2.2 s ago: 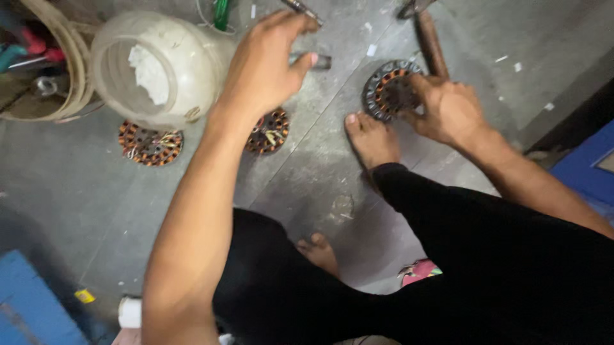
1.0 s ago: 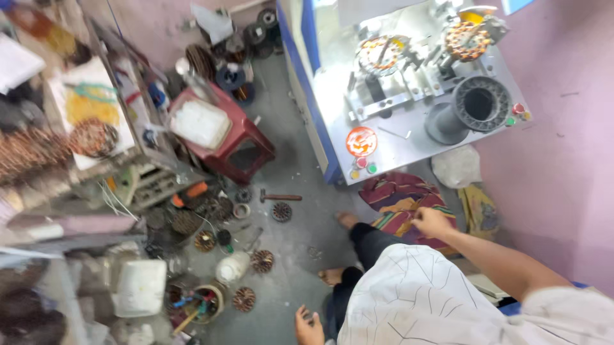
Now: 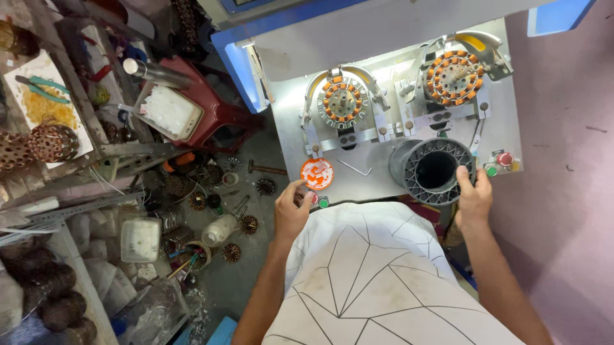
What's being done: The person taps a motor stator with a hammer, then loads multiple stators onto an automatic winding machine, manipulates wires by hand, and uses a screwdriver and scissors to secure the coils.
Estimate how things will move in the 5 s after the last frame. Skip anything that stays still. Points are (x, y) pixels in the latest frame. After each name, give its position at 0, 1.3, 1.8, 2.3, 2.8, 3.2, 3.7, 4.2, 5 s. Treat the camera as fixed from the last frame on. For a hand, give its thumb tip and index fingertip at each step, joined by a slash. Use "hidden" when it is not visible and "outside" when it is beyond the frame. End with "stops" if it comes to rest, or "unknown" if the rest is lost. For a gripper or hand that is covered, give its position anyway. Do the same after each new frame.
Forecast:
grey plastic spool: (434, 171) (411, 180) stops
left hand: (311, 194)/(305, 181) (311, 204)/(296, 210) (293, 97)/(287, 88) (293, 81)/(298, 79) (286, 81)/(296, 81) (304, 84)/(308, 83) (316, 129)/(302, 97) (306, 198)/(293, 194) (306, 206)/(292, 195)
right hand: (462, 168)/(460, 166) (468, 171)/(480, 170) (375, 176)/(376, 169) (395, 174)/(394, 170) (392, 169)/(390, 164) (386, 165)/(384, 160) (329, 88)/(323, 82) (327, 101)/(323, 95) (327, 87)/(324, 86)

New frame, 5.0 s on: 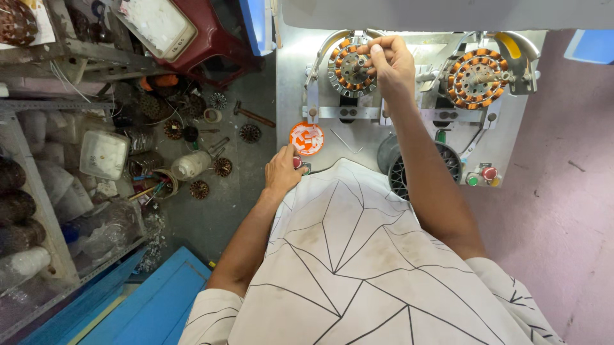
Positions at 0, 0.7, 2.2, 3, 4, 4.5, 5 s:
fully wound copper stator with shaft: (477, 79) (477, 79) (477, 79) (477, 79) (548, 77) (460, 177) (448, 172)
grey plastic spool: (411, 171) (411, 171) (411, 171) (434, 171) (487, 232) stops
left hand: (308, 170)/(297, 154) (310, 175)/(294, 160) (304, 170)/(295, 165) (394, 154)/(390, 146) (409, 192)/(405, 181) (449, 194)/(470, 170) (442, 182)/(448, 176)
right hand: (374, 47)/(371, 45) (378, 48)/(375, 46) (463, 132)/(464, 128) (447, 180)/(458, 171) (606, 73)/(603, 82) (472, 179)/(481, 181) (450, 192)/(467, 183)

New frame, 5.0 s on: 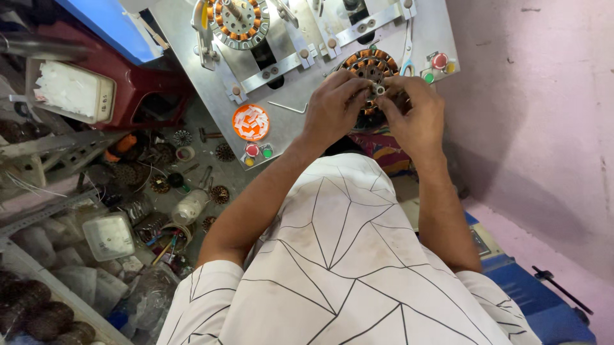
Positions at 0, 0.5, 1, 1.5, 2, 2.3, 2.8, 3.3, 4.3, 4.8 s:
fully wound copper stator with shaft: (372, 80) (371, 79) (373, 80) (375, 83) (362, 90) (375, 114) (371, 109) (373, 105) (415, 87) (393, 92)
left hand: (365, 93)/(366, 84) (368, 95)/(368, 86) (365, 101)/(369, 86) (396, 108)/(382, 61) (371, 85)/(362, 88) (344, 117)/(344, 115) (277, 129)/(283, 125) (267, 133)/(246, 124) (304, 137)/(302, 135) (256, 170)/(256, 160)
right hand: (380, 98)/(388, 80) (380, 104)/(389, 83) (382, 97)/(381, 92) (548, 159)/(559, 149) (371, 227)/(358, 213) (417, 138)/(418, 36) (360, 149)/(392, 76) (364, 146)/(382, 68) (448, 68)/(427, 68) (362, 126)/(362, 112)

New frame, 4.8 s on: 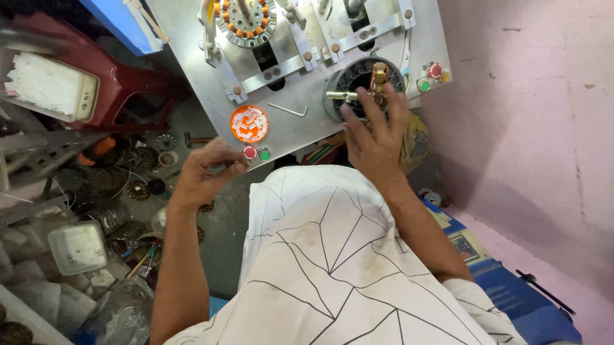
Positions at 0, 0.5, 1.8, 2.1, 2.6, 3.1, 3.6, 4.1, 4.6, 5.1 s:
fully wound copper stator with shaft: (379, 86) (362, 94) (353, 97) (351, 91) (350, 93) (352, 85) (353, 93) (348, 104) (349, 106) (349, 109)
left hand: (245, 168)/(245, 157) (335, 117)/(340, 114) (361, 123)/(373, 77) (358, 115)/(359, 97) (356, 114)/(356, 105) (356, 112)/(357, 105) (360, 118)/(359, 111) (357, 122)/(358, 115) stops
right hand: (350, 120)/(350, 106) (354, 143)/(355, 138) (399, 103)/(407, 96) (394, 95)/(411, 92) (404, 101)/(417, 94) (374, 108)/(374, 100) (372, 115)/(375, 105) (371, 124)/(372, 118) (373, 111)/(374, 106) (373, 124)/(374, 119)

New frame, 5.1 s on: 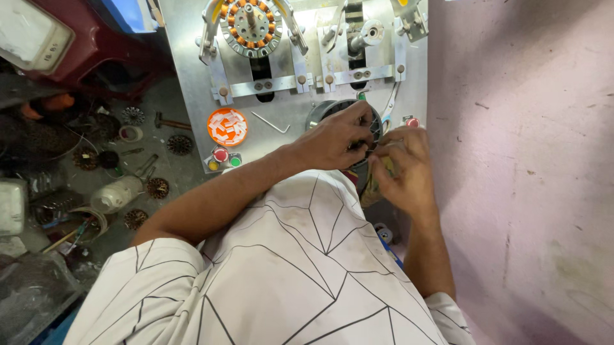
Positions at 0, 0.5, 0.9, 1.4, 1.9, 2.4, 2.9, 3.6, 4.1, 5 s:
fully wound copper stator with shaft: (361, 136) (361, 139) (364, 137) (363, 142) (364, 140) (362, 158) (372, 149) (359, 139) (351, 135) (349, 136)
left hand: (364, 152)/(365, 145) (365, 153)/(366, 145) (367, 152)/(366, 144) (366, 153)/(366, 147) (367, 155)/(368, 148) (378, 140)/(378, 138) (370, 155)/(381, 142) (344, 135)/(338, 130) (293, 102)/(287, 89) (278, 43)/(204, 25)
right hand: (376, 155)/(379, 151) (375, 155)/(378, 150) (376, 157)/(377, 154) (379, 153)/(381, 150) (384, 152)/(386, 148) (378, 168)/(384, 164) (382, 148)/(386, 145) (370, 144)/(386, 131) (336, 167)/(372, 128) (336, 165)/(368, 130)

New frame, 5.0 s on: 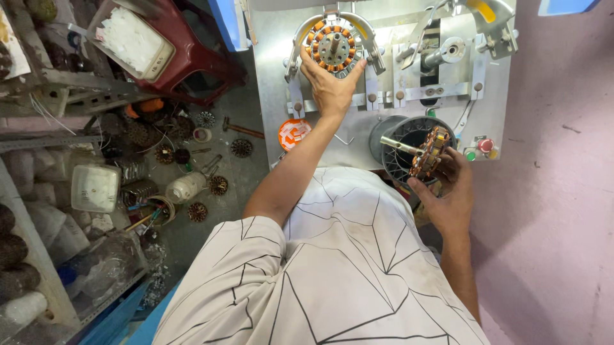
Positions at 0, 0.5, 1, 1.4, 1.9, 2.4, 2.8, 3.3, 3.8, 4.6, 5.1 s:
fully wound copper stator with shaft: (429, 153) (427, 155) (430, 152) (429, 147) (458, 147) (463, 149) (463, 149) (463, 149) (466, 144) (452, 142) (448, 141)
left hand: (363, 61)/(298, 44) (360, 61)/(297, 41) (394, 143)/(393, 125) (413, 163)/(418, 148) (356, 150)/(357, 146) (423, 163)/(436, 158) (425, 161)/(435, 158) (419, 158)/(429, 154) (433, 138)/(437, 133) (447, 154)/(453, 149) (447, 155)/(450, 149)
right hand: (410, 181)/(449, 149) (410, 182)/(447, 151) (414, 175)/(450, 153) (416, 170)/(464, 145) (412, 171)/(418, 157) (453, 187)/(458, 183) (469, 173)/(472, 170) (454, 167)/(457, 164) (466, 157)/(466, 150) (486, 159)/(497, 153) (493, 161)/(513, 163)

